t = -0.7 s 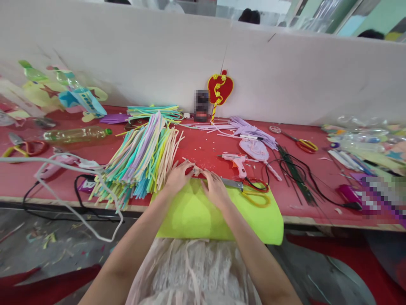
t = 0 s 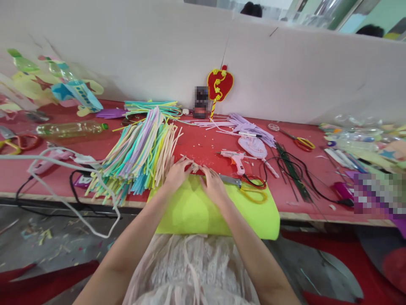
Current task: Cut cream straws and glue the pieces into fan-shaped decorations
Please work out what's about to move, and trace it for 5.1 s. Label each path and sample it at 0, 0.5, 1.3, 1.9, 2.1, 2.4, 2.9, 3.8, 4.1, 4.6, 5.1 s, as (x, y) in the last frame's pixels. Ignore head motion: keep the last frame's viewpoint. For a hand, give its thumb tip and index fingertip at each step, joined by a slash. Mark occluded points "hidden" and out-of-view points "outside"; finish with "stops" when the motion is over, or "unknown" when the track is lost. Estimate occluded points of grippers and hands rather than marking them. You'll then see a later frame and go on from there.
small pink glue gun: (235, 158) (235, 158) (235, 158) (235, 158) (235, 158) (235, 158) (236, 157) (232, 148) stops
left hand: (192, 166)/(194, 163) (192, 167)/(196, 164) (192, 168)/(196, 166) (192, 168)/(194, 161) (192, 167)/(193, 160) (189, 162)/(191, 158) (187, 161)/(190, 159) (185, 161)/(185, 162) (189, 163)/(188, 165) (189, 161)/(191, 163) (194, 159)/(193, 165)
right hand: (203, 178)/(199, 167) (201, 181)/(197, 169) (198, 185)/(194, 174) (199, 184)/(196, 171) (199, 184)/(197, 170) (212, 175)/(208, 166) (239, 167)/(244, 169) (238, 155)/(242, 157) (232, 156)/(231, 157) (207, 157)/(206, 157) (199, 161)/(198, 161)

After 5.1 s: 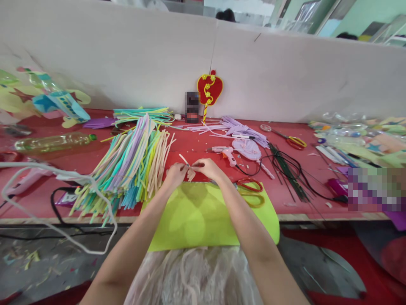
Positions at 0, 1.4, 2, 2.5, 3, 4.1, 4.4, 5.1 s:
cream fan-shaped decoration: (190, 174) (200, 160) (198, 159) (193, 156) (198, 153) (208, 158) stops
large scissors with yellow and red handles: (241, 189) (241, 189) (241, 189) (240, 191) (249, 183) (230, 186) stops
left hand: (187, 166)/(187, 172) (203, 163)/(203, 160) (202, 162)/(201, 158) (198, 159)/(197, 156) (201, 155)/(201, 152) (212, 161)/(213, 158) stops
right hand: (192, 169)/(191, 168) (210, 160)/(209, 160) (236, 180)/(232, 174) (246, 193)/(243, 183) (234, 183)/(237, 184) (224, 186)/(223, 194) (224, 187)/(223, 195) (222, 183)/(225, 194)

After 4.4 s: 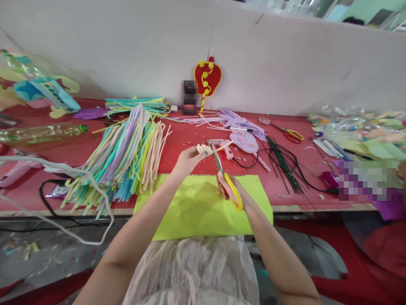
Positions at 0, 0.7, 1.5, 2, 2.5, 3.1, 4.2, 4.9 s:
cream fan-shaped decoration: (204, 150) (203, 150) (201, 152) (200, 153) (190, 152) stops
large scissors with yellow and red handles: (223, 175) (222, 175) (221, 177) (222, 175) (243, 176) (249, 179) stops
short cream straw piece: hidden hidden hidden (217, 147) (217, 147) (217, 147) (217, 144) (205, 153)
left hand: (209, 153)/(210, 150) (206, 154)/(209, 151) (204, 155)/(207, 152) (202, 155)/(204, 152) (193, 155)/(193, 152) (193, 156)/(193, 156) stops
right hand: (219, 179)/(219, 187) (217, 175)/(220, 186) (216, 180)/(220, 187) (217, 176)/(223, 185) (247, 181)/(248, 175) (244, 164)/(243, 164) (217, 143)/(216, 144) (212, 150)/(207, 152)

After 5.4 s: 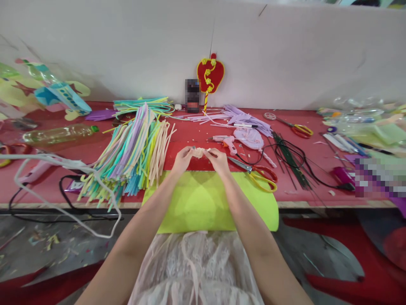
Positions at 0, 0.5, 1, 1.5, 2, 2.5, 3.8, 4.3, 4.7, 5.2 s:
cream fan-shaped decoration: (199, 152) (198, 153) (203, 149) (204, 147) (210, 143) (203, 147) (210, 143) (203, 147) (200, 150) (198, 156)
left hand: (195, 149)/(195, 152) (193, 149)/(195, 153) (195, 150)/(197, 155) (195, 153)/(195, 154) (187, 146)/(186, 147) (199, 157)/(199, 152) (185, 148)/(186, 151) (194, 151)/(194, 151) (194, 152)/(194, 153) (194, 155)/(194, 156)
right hand: (206, 152)/(204, 155) (205, 151)/(204, 156) (210, 148)/(208, 152) (212, 147)/(210, 150) (219, 144)/(215, 147) (211, 147)/(210, 151) (218, 144)/(216, 147) (210, 148)/(209, 150) (207, 149)/(207, 151) (211, 148)/(210, 147)

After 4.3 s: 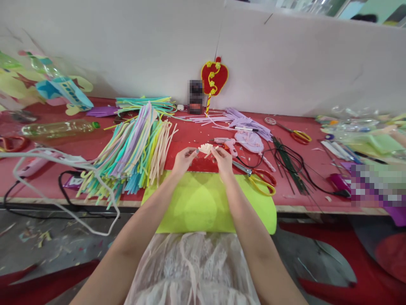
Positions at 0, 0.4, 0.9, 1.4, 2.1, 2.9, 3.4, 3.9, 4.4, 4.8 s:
cream fan-shaped decoration: (206, 148) (204, 151) (201, 157) stops
short cream straw piece: (208, 154) (207, 156) (211, 156) (212, 158) (210, 158) (208, 154) (208, 152) (205, 153) (200, 146) (199, 145)
left hand: (196, 152)/(196, 151) (196, 153)/(196, 154) (196, 156)/(196, 157) (196, 153)/(195, 151) (200, 160)/(198, 155) (180, 142)/(192, 142) (193, 147)/(198, 148) (203, 156)/(203, 155) (195, 150)/(195, 150) (195, 150)/(194, 150)
right hand: (213, 149)/(211, 152) (210, 150)/(209, 152) (213, 150)/(212, 148) (213, 150)/(211, 155) (213, 150)/(212, 159) (216, 148)/(212, 152) (217, 148)/(212, 150) (210, 151)/(207, 151) (218, 147)/(220, 153) (213, 149)/(212, 153)

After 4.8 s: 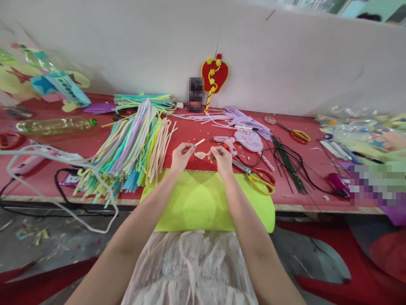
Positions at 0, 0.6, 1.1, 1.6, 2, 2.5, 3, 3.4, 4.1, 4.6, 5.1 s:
short cream straw piece: (199, 143) (204, 151) (204, 152) (204, 153) (205, 153) (206, 153) (206, 153) (206, 153) (204, 150) (199, 150) (189, 139)
left hand: (194, 148)/(194, 148) (201, 154)/(201, 154) (201, 155)/(202, 154) (201, 155)/(203, 154) (202, 156)/(205, 155) (205, 158)/(207, 157) (204, 159)/(205, 156) (204, 159)/(206, 157) (171, 145)/(171, 143) (171, 144)/(175, 141) (163, 149)/(161, 147)
right hand: (213, 147)/(211, 152) (210, 149)/(209, 152) (210, 149)/(210, 152) (208, 150)/(207, 153) (208, 149)/(207, 155) (208, 150)/(207, 156) (209, 150)/(207, 154) (208, 151)/(207, 155) (213, 148)/(211, 148) (206, 150)/(205, 149) (194, 137)/(194, 137)

